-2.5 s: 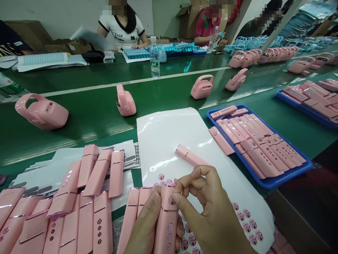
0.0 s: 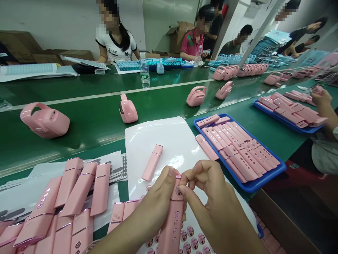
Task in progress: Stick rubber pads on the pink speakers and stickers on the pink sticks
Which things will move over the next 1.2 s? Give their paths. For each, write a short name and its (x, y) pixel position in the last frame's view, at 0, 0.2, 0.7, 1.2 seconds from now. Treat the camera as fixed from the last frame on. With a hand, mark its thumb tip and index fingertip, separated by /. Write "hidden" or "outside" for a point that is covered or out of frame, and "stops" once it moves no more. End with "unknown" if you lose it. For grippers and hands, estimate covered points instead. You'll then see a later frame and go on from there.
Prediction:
pink stick with buttons: (173, 215) (172, 211) (187, 182) (259, 148)
round pink sticker: (180, 190) (176, 184) (180, 170) hidden
left hand: (177, 167)/(183, 184) (174, 163)/(181, 177) (169, 155)/(172, 156) (162, 153)/(157, 143)
right hand: (189, 185)/(190, 177) (187, 180)/(193, 174) (185, 190)/(185, 165) (255, 151)/(254, 141)

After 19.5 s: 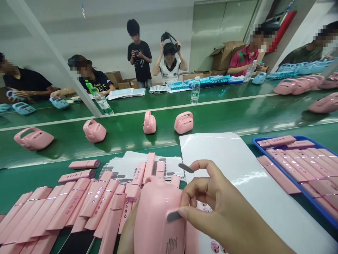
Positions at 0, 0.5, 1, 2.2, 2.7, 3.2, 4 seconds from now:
pink speaker with handle: (160, 217) (155, 217) (151, 211) hidden (156, 199) (141, 137) (144, 133)
gray oblong rubber pad: (174, 216) (161, 202) (162, 191) hidden (161, 174) hidden hidden
gray oblong rubber pad: (186, 168) (186, 201) (170, 238) (168, 235) (164, 220) hidden hidden
left hand: (147, 191)/(157, 184) (146, 195)/(156, 189) (139, 186)/(151, 190) unknown
right hand: (186, 210)/(185, 176) (187, 193)/(184, 203) (176, 230)/(172, 242) (181, 230)/(176, 232) (172, 202)/(170, 172) (176, 169)/(171, 172) (166, 165)/(166, 167)

